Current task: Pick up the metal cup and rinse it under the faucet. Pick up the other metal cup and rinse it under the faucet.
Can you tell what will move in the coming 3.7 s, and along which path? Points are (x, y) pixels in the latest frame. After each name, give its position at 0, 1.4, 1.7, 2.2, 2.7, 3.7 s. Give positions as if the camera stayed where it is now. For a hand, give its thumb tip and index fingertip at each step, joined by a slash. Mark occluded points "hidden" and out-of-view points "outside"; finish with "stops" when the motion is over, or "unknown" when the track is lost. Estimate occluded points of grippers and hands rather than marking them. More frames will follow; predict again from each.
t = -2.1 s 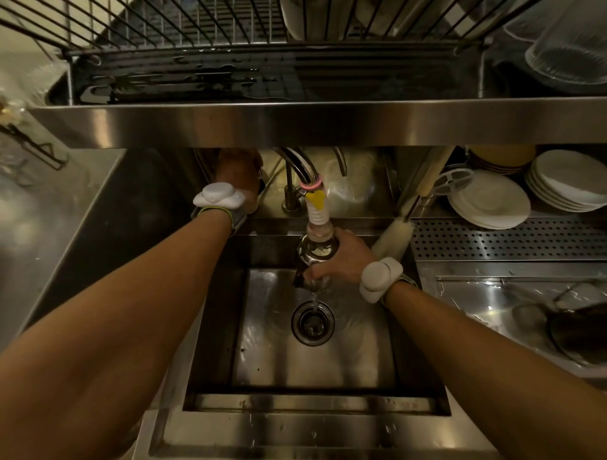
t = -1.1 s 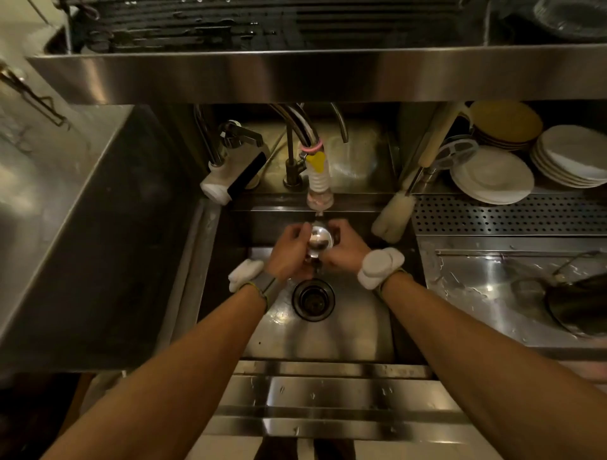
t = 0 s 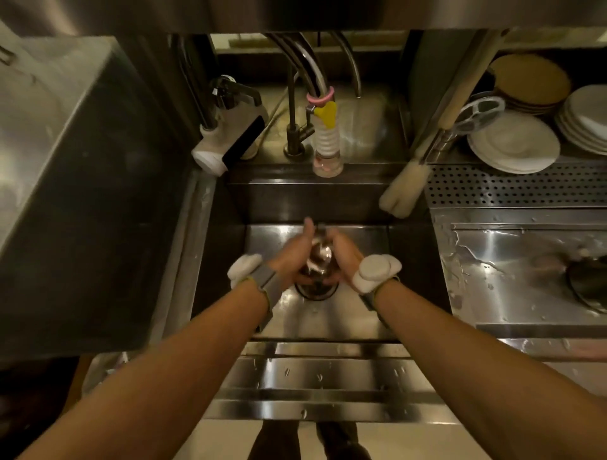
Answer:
small rounded steel cup: (319, 258) (523, 243) (537, 266) (523, 254) (523, 254) hidden
tall steel pitcher cup with handle: (590, 283) (590, 283) (590, 283) (590, 283) (575, 267) (386, 233)
left hand: (310, 218)/(333, 242) (527, 172)/(527, 215) (566, 202)/(524, 242) (570, 167)/(533, 202) outside (372, 233)/(354, 215)
right hand: (321, 229)/(309, 242) (535, 201)/(502, 212) (550, 225)/(534, 246) (586, 194)/(577, 203) outside (419, 283)/(425, 193)

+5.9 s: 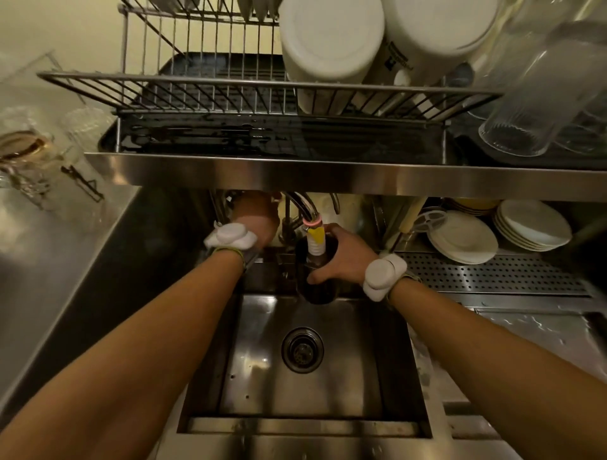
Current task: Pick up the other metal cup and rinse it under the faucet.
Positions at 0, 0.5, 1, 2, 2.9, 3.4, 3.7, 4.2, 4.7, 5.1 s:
tall steel pitcher cup with handle: (316, 270) (310, 278) (299, 275) (314, 275) (303, 279) (311, 273) (307, 274) (320, 280) (314, 288) (314, 274)
left hand: (273, 203)/(267, 204) (250, 253)/(254, 256) (254, 261)/(257, 263) (254, 271)/(255, 272) (256, 277)/(257, 279) (251, 276)/(251, 277) (252, 279)/(252, 281) (256, 276)/(256, 277) (254, 274)/(255, 276) (257, 272)/(260, 273)
right hand: (308, 278)/(314, 234) (303, 282)/(311, 239) (304, 281)/(313, 242) (308, 279)/(318, 237) (304, 283)/(307, 246) (308, 280)/(315, 238) (305, 283)/(312, 241) (315, 284)/(319, 242) (313, 289)/(312, 251) (310, 281)/(315, 239)

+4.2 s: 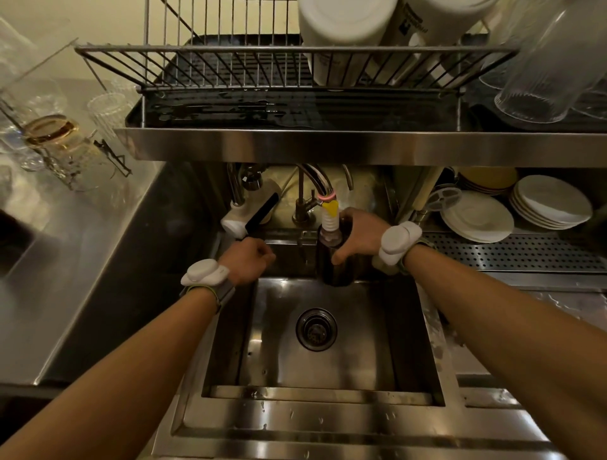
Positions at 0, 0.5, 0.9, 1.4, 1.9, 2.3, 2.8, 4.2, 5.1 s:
tall steel pitcher cup with handle: (334, 254) (328, 261) (328, 249) (329, 255) (310, 261) (303, 260) (299, 260) (320, 248) (316, 257)
left hand: (272, 253)/(272, 254) (270, 251)/(270, 253) (273, 249)/(275, 250) (291, 238)/(302, 235) (304, 245)/(301, 249) (304, 244)/(297, 242) (297, 242)/(292, 246) (282, 218)/(284, 238) (277, 227)/(277, 246)
right hand: (330, 259)/(332, 220) (327, 264)/(325, 229) (325, 256)/(328, 217) (326, 262)/(326, 222) (331, 276)/(332, 233) (340, 281)/(346, 233) (338, 281)/(342, 233) (320, 256)/(325, 218) (320, 256)/(320, 224)

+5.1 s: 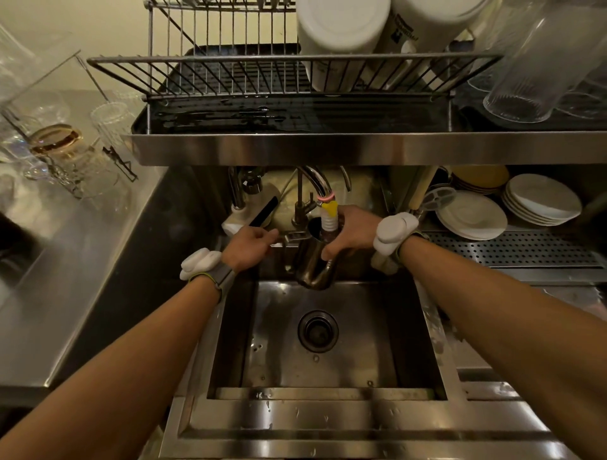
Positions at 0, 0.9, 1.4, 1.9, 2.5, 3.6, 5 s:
tall steel pitcher cup with handle: (318, 256) (334, 256) (328, 262) (325, 259) (307, 260) (331, 250) (325, 256)
left hand: (279, 228)/(278, 246) (279, 222)/(281, 242) (278, 226)/(279, 244) (310, 241)/(311, 253) (307, 239)/(296, 242) (306, 235)/(313, 242) (276, 218)/(283, 238)
right hand: (322, 255)/(320, 224) (333, 257)/(334, 222) (330, 262)/(329, 229) (324, 266)/(328, 229) (337, 283)/(337, 243) (333, 263)/(336, 215) (321, 263)/(321, 223)

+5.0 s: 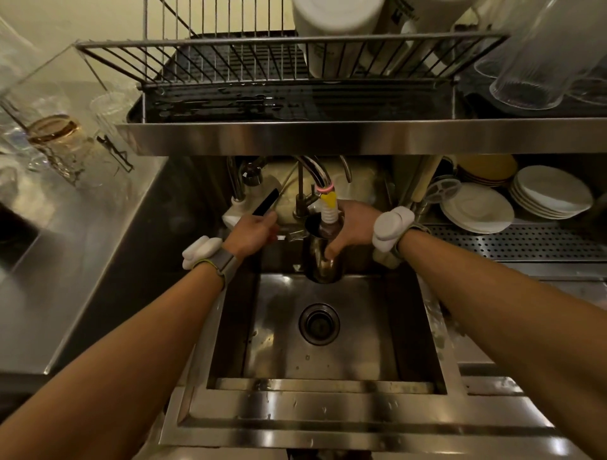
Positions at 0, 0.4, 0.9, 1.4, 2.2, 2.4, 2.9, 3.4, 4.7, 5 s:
tall steel pitcher cup with handle: (324, 249) (321, 245) (310, 258) (309, 256) (310, 263) (330, 252) (335, 236) (307, 250) (333, 261) (325, 268)
left hand: (275, 210)/(282, 231) (301, 221)/(306, 237) (309, 238)/(300, 253) (313, 239)/(298, 244) (302, 243)/(295, 255) (310, 239)/(317, 251) (308, 219)/(316, 230) (306, 228)/(301, 241) (306, 233)/(312, 246) (298, 244)/(303, 257)
right hand: (320, 256)/(321, 216) (320, 253)/(325, 212) (341, 274)/(344, 223) (344, 281)/(340, 231) (349, 274)/(349, 234) (353, 276)/(353, 236) (342, 268)/(344, 228) (349, 275)/(351, 227) (339, 275)/(336, 251) (311, 278)/(326, 255)

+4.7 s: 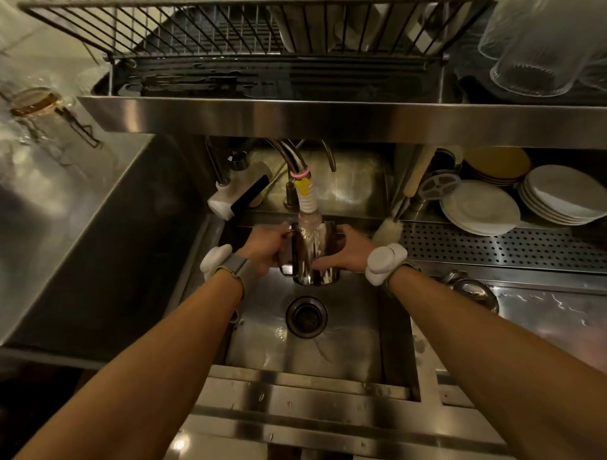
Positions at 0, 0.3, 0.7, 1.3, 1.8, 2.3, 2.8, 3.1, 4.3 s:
tall steel pitcher cup with handle: (313, 253) (308, 260) (310, 260) (316, 264) (296, 263) (320, 258) (307, 257) (314, 255) (315, 257)
left hand: (288, 223)/(292, 236) (282, 233)/(285, 247) (290, 242)/(292, 256) (290, 242)/(300, 257) (275, 251)/(284, 263) (294, 242)/(302, 244) (276, 246)/(284, 257) (288, 244)/(294, 253) (308, 246)/(301, 241)
right hand: (317, 268)/(317, 243) (289, 269)/(313, 247) (284, 261)/(321, 243) (319, 257)/(323, 254) (317, 249)/(312, 256) (340, 238)/(331, 249) (327, 237)/(319, 248) (333, 233)/(325, 249) (321, 240)/(332, 245)

